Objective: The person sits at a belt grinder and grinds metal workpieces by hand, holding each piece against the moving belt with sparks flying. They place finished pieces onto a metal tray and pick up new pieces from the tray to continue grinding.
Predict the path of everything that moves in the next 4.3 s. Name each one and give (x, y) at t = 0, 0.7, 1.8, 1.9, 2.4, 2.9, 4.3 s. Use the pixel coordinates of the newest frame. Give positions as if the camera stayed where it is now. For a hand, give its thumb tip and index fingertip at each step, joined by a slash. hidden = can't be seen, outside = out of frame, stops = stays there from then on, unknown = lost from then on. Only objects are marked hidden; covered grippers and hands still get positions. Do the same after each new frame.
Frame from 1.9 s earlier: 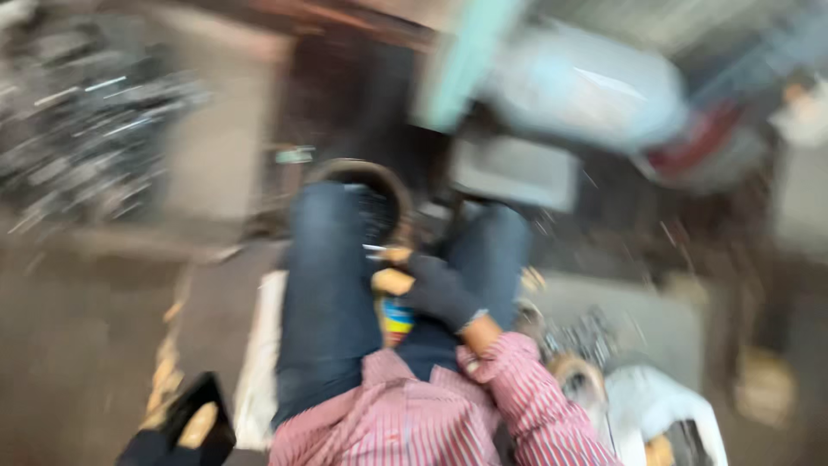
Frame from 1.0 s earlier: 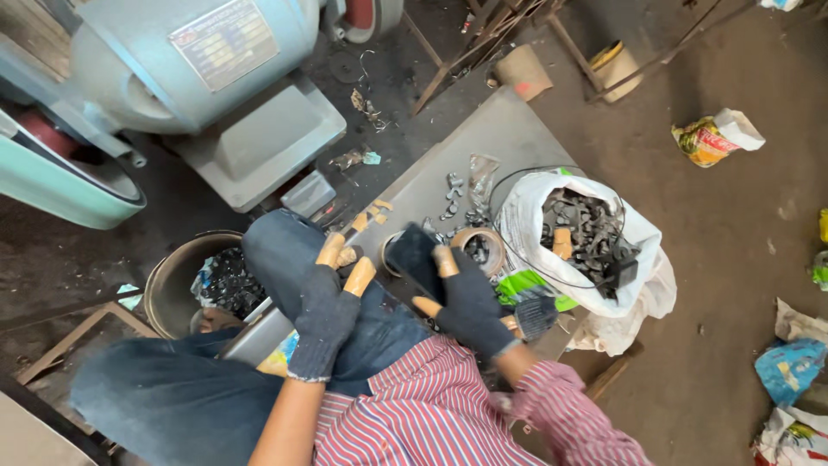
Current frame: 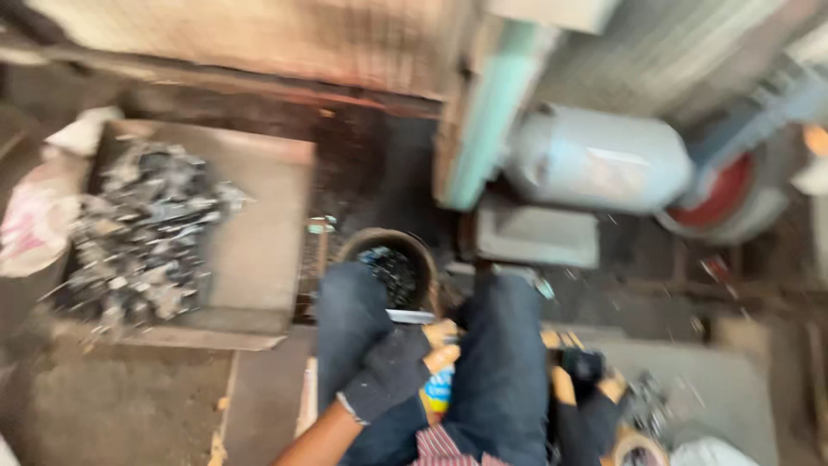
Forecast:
black smartphone: (585, 375) (567, 375) stops
forked metal workpiece: hidden (306, 208) (460, 233) (452, 257) (433, 229) (440, 232) hidden
left hand: (448, 356)/(447, 337) (300, 216)/(290, 189) (459, 242)/(461, 246) (451, 271)/(448, 257) (425, 234)/(424, 235) (437, 230)/(430, 231) unknown
right hand: (561, 370)/(611, 361) (392, 306)/(402, 283) (473, 237)/(476, 229) (464, 260)/(466, 251) (438, 234)/(434, 234) (446, 232)/(439, 235) (358, 369)/(375, 322)

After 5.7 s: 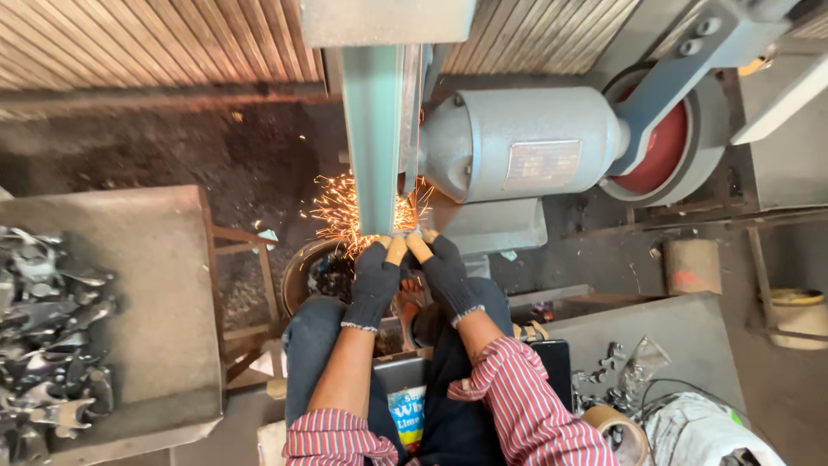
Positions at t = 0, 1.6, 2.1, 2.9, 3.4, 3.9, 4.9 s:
forked metal workpiece: (402, 234) (22, 260) hidden hidden hidden hidden hidden
forked metal workpiece: hidden hidden (301, 275) (372, 238) (383, 247) (384, 287) (397, 240)
left hand: (399, 241)/(395, 237) (141, 283)/(139, 284) (291, 297)/(279, 277) (366, 252)/(370, 256) (378, 246)/(374, 246) (382, 304)/(375, 279) (393, 241)/(389, 246)
right hand: (411, 238)/(407, 234) (384, 308)/(387, 287) (348, 323)/(349, 300) (380, 251)/(372, 255) (386, 243)/(389, 261) (403, 283)/(399, 288) (401, 238)/(393, 240)

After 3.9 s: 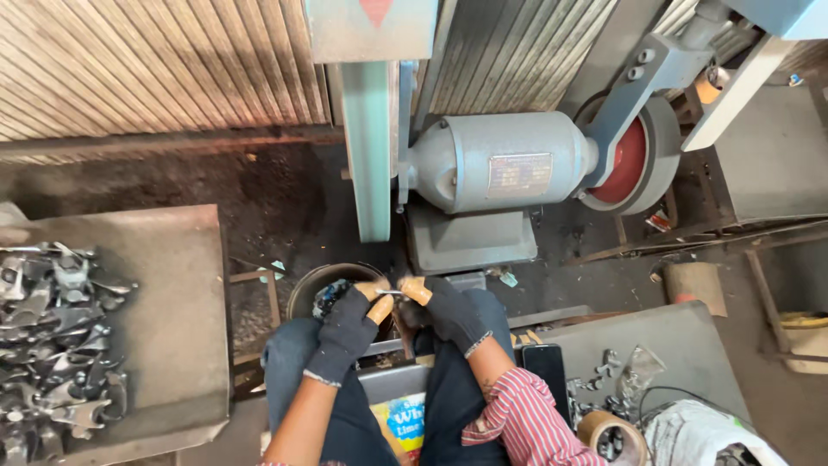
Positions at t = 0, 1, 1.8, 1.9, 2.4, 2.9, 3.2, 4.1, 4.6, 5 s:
forked metal workpiece: (391, 293) (402, 248) (81, 264) (81, 264) hidden hidden hidden hidden hidden hidden
forked metal workpiece: hidden hidden hidden hidden hidden (388, 355) (380, 274) (382, 312) (369, 254) (387, 253)
left hand: (389, 301)/(382, 280) (398, 247)/(394, 252) (149, 274)/(150, 278) (148, 274)/(149, 278) (243, 328)/(241, 321) (387, 363)/(393, 357) (375, 285)/(380, 301) (389, 313)/(381, 293) (365, 257)/(363, 260) (387, 252)/(385, 259)
right hand: (408, 284)/(404, 291) (405, 243)/(398, 246) (361, 377)/(366, 365) (362, 368)/(365, 358) (347, 327)/(353, 304) (410, 361)/(397, 338) (387, 287)/(380, 291) (397, 288)/(391, 291) (377, 257)/(374, 261) (399, 252)/(393, 256)

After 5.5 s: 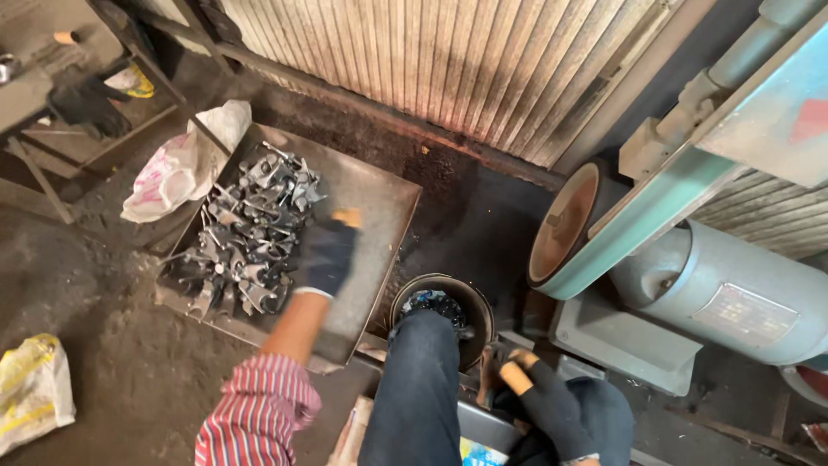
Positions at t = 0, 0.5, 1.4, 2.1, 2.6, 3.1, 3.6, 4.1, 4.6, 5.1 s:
forked metal workpiece: hidden (464, 305) (500, 309) (493, 331) (506, 312) (527, 321) (288, 176) (288, 176) hidden hidden
forked metal workpiece: hidden hidden hidden hidden hidden hidden hidden (403, 269) (529, 331) (532, 309)
left hand: (358, 233)/(354, 230) (469, 329)/(467, 310) (524, 306)/(519, 304) (516, 357)/(517, 351) (520, 314)/(515, 305) (520, 319)/(509, 310) (324, 185)/(320, 172) (397, 284)/(391, 264) (519, 337)/(520, 344) (529, 311)/(522, 312)
right hand: (508, 370)/(515, 360) (474, 368)/(495, 338) (534, 310)/(524, 313) (531, 359)/(523, 351) (537, 314)/(527, 314) (547, 342)/(559, 332) (441, 402)/(454, 383) (461, 386)/(468, 362) (536, 345)/(523, 342) (539, 312)/(527, 314)

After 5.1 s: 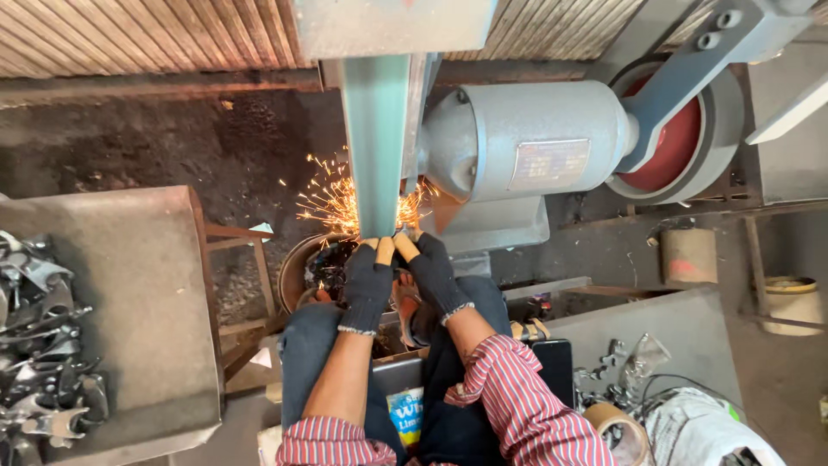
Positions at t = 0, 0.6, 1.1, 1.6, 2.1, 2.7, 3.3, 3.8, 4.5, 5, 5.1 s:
forked metal workpiece: (391, 234) (392, 285) (382, 237) (395, 246) (17, 266) hidden hidden hidden hidden hidden hidden
forked metal workpiece: hidden hidden hidden hidden hidden (397, 314) (383, 240) (404, 265) (376, 240) (408, 237) (401, 245)
left hand: (389, 238)/(385, 240) (390, 295)/(389, 286) (379, 240)/(373, 237) (391, 262)/(387, 252) (92, 304)/(92, 300) (392, 324)/(390, 307) (378, 244)/(371, 240) (404, 281)/(396, 257) (371, 249)/(363, 240) (405, 247)/(399, 239) (380, 264)/(373, 252)
right hand: (397, 234)/(389, 241) (403, 289)/(402, 301) (388, 238)/(382, 243) (411, 249)/(415, 232) (348, 354)/(352, 325) (415, 326)/(402, 330) (388, 239)/(383, 246) (419, 273)/(413, 262) (382, 244)/(379, 248) (417, 245)/(411, 240) (414, 258)/(419, 240)

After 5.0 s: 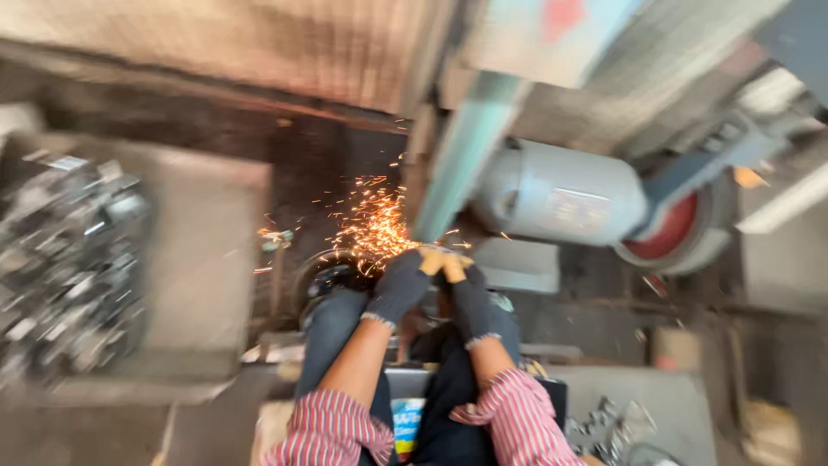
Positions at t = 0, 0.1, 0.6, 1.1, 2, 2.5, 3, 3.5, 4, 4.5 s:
forked metal workpiece: (440, 250) (433, 255) (115, 190) hidden hidden hidden hidden hidden hidden hidden
forked metal workpiece: hidden hidden hidden (381, 316) (411, 254) (421, 256) (427, 283) (410, 248) (426, 256) (453, 343)
left hand: (437, 257)/(430, 252) (414, 264)/(407, 256) (135, 232)/(119, 206) (358, 311)/(354, 279) (406, 256)/(399, 255) (419, 257)/(410, 259) (425, 298)/(419, 272) (406, 260)/(407, 259) (420, 263)/(416, 256) (440, 369)/(442, 343)
right hand: (448, 257)/(440, 255) (442, 268)/(447, 257) (363, 353)/(371, 330) (394, 320)/(383, 311) (418, 258)/(410, 264) (430, 255)/(420, 263) (439, 285)/(434, 272) (420, 258)/(413, 257) (433, 254)/(424, 256) (458, 348)/(454, 322)

